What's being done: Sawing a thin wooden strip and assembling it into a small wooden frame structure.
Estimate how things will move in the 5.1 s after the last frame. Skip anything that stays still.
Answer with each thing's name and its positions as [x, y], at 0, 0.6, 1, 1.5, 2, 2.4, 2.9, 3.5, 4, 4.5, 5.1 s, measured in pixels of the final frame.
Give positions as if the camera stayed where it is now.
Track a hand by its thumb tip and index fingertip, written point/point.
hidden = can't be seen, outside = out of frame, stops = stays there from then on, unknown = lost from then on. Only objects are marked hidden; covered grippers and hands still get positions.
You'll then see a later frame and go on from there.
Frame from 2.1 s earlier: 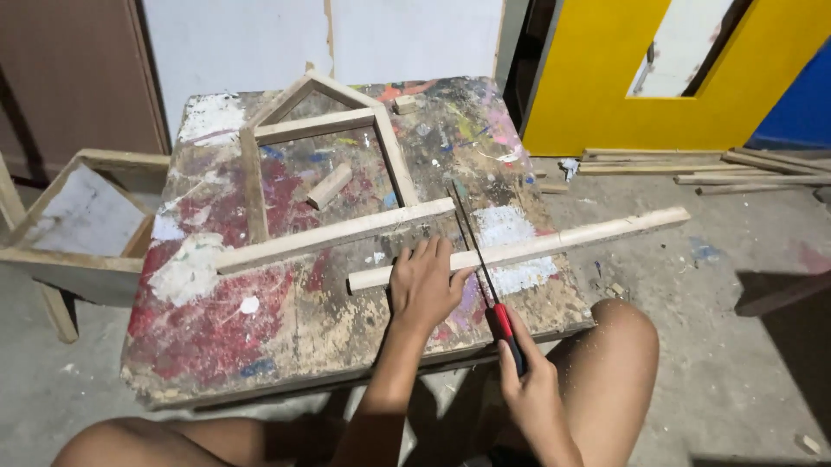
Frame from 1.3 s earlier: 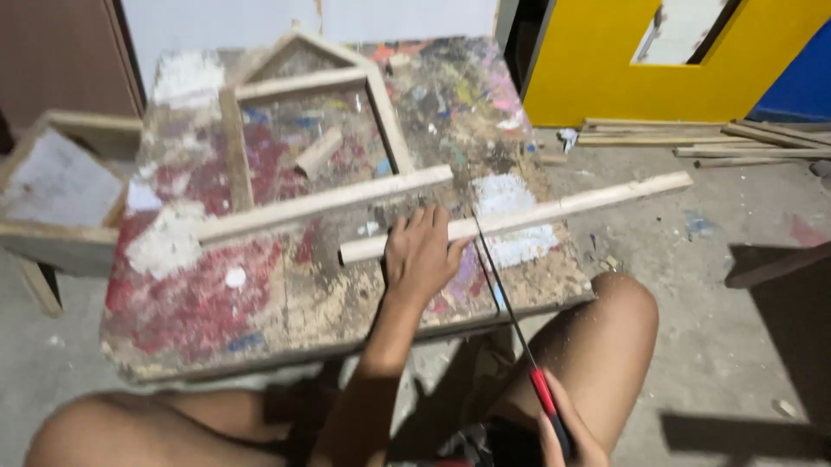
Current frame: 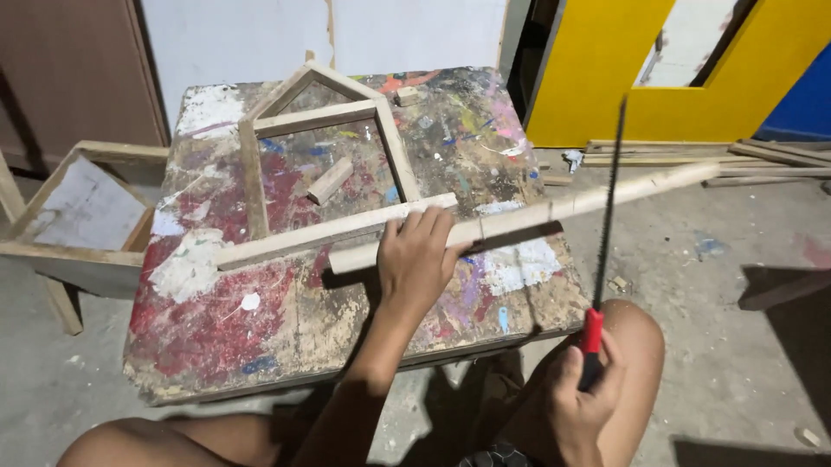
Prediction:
hand saw with red and black handle: [599, 292] [718, 321] [736, 346] [721, 328] [509, 314] [517, 345] [507, 321] [504, 314] [502, 311] [512, 317] [512, 331]
long thin wooden strip: [526, 218] [517, 138] [499, 139] [517, 238] [520, 258] [522, 253] [522, 253] [532, 265] stops
left hand: [466, 237]/[450, 218] [431, 185]/[416, 176] [432, 178]/[404, 169] [443, 270]/[440, 247] [467, 275]/[450, 254] [470, 271]/[444, 256] [472, 268]/[446, 256] [480, 278]/[454, 252] [483, 276]/[459, 260] [475, 280]/[459, 259] [479, 273]/[458, 250]
right hand: [574, 353]/[598, 330] [672, 377]/[701, 365] [694, 390]/[725, 378] [675, 395]/[706, 381] [523, 382]/[531, 347] [531, 417]/[536, 379] [517, 383]/[518, 351] [518, 376]/[519, 345] [506, 369]/[508, 363] [511, 382]/[520, 379] [533, 393]/[520, 393]

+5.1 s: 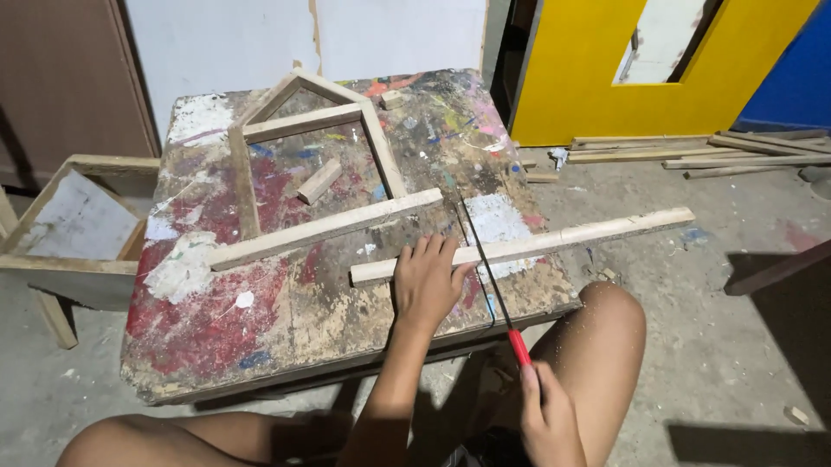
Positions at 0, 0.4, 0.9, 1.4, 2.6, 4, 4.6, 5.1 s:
hand saw with red and black handle: [506, 318] [518, 349] [530, 369] [530, 362] hidden [501, 291] [514, 325] [513, 318]
long thin wooden strip: [523, 246] [522, 246] [516, 238] [515, 235] [520, 239] [523, 227] [516, 227] [512, 224]
right hand: [527, 378]/[515, 379] [550, 422]/[534, 427] [564, 434]/[547, 442] [562, 426]/[546, 431] unknown

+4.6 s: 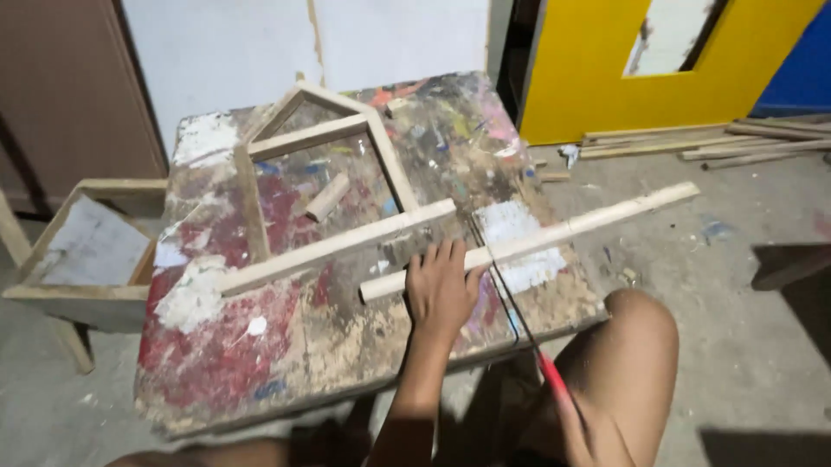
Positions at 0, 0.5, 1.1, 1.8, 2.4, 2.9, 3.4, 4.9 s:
hand saw with red and black handle: [532, 342] [531, 335] [546, 384] [513, 317] [514, 324] [501, 307] [531, 312] [574, 317]
long thin wooden strip: [531, 241] [527, 238] [526, 257] [525, 248] [513, 240] [514, 242] [522, 256] [485, 267]
left hand: [486, 269]/[460, 249] [484, 266]/[458, 247] [480, 274]/[458, 258] [485, 274]/[458, 252] [479, 268]/[450, 235] [472, 268]/[451, 246] [477, 257]/[455, 268] [423, 293]/[415, 283]
right hand: [551, 387]/[538, 384] [546, 383]/[536, 382] [573, 439]/[570, 428] [535, 375]/[525, 383] [544, 391]/[536, 400] [523, 364]/[515, 362] [537, 378]/[532, 361] [566, 385]/[549, 372]

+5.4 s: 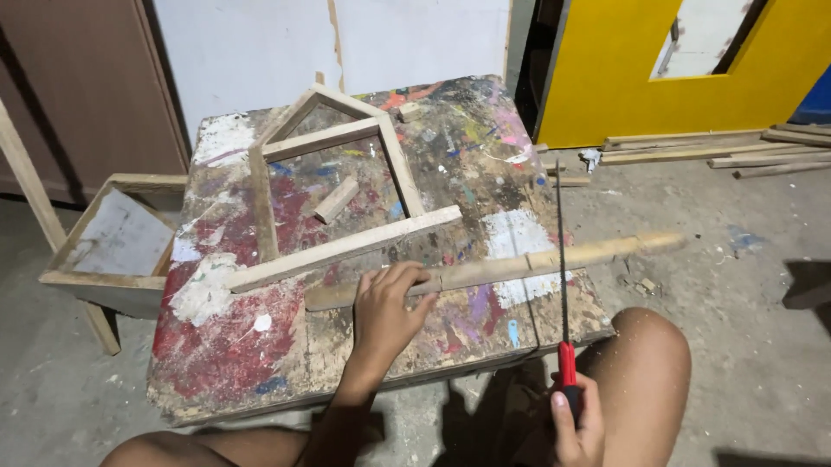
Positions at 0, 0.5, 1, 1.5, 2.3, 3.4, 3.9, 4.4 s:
hand saw with red and black handle: [565, 318] [484, 336] [494, 365] [489, 360] [508, 376] hidden hidden [523, 382]
long thin wooden strip: [497, 271] [500, 266] [501, 265] [501, 263] [496, 251] [492, 256] [504, 263] [498, 263]
left hand: [431, 296]/[427, 278] [438, 291]/[428, 272] [445, 287]/[423, 268] [446, 286]/[417, 277] [445, 279]/[420, 274] [440, 283]/[419, 272] [445, 281]/[428, 266] [449, 290]/[427, 276]
right hand: [557, 401]/[560, 378] [505, 411]/[504, 391] [513, 443]/[516, 417] [508, 436]/[507, 410] [521, 428]/[521, 412] unknown

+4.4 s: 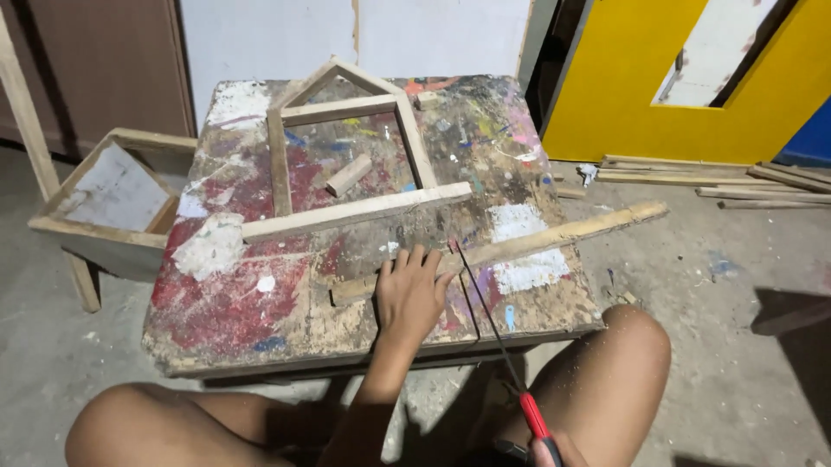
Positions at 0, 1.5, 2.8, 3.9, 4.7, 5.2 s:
hand saw with red and black handle: [512, 370] [487, 317] hidden [497, 339] [518, 317] [496, 318]
long thin wooden strip: [501, 250] [508, 253] [499, 247] [532, 270] [502, 264] [506, 262]
left hand: [452, 272]/[431, 257] [459, 273]/[439, 256] [453, 271]/[433, 257] [473, 281]/[454, 258] [451, 275]/[445, 264] [458, 281]/[446, 263]
right hand: [536, 445]/[533, 440] [500, 378]/[495, 373] unknown

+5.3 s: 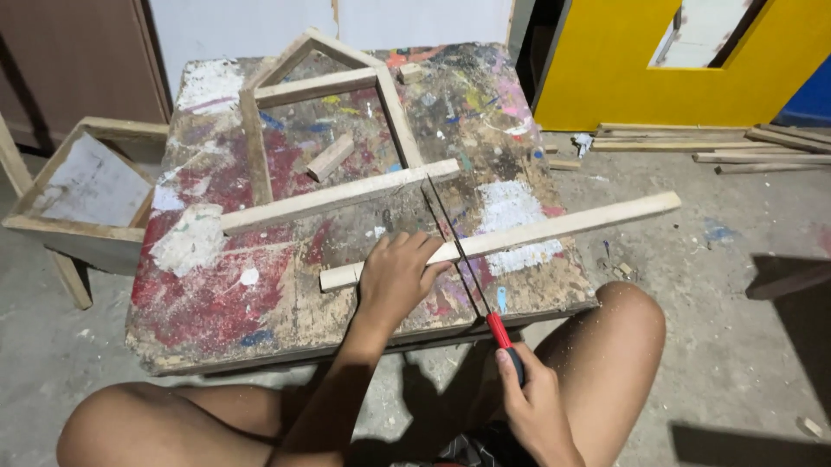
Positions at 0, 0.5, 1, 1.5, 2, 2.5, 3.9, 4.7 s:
hand saw with red and black handle: [486, 302] [486, 310] [496, 335] [488, 313] [494, 316] [492, 320] [475, 274] [493, 324]
long thin wooden strip: [501, 240] [503, 232] [501, 228] [506, 231] [506, 218] [498, 213] [500, 223] [507, 233]
left hand: [447, 261]/[438, 244] [449, 249]/[422, 231] [446, 244]/[422, 234] [448, 248]/[425, 234] [443, 247]/[428, 231] [441, 246]/[425, 227] [446, 239]/[423, 226] [452, 250]/[426, 238]
right hand: [502, 360]/[495, 366] [498, 364]/[494, 380] [512, 402]/[504, 405] [501, 372]/[495, 377] [502, 384]/[494, 392] [506, 387]/[499, 398] [485, 321]/[479, 326] [504, 385]/[498, 391]

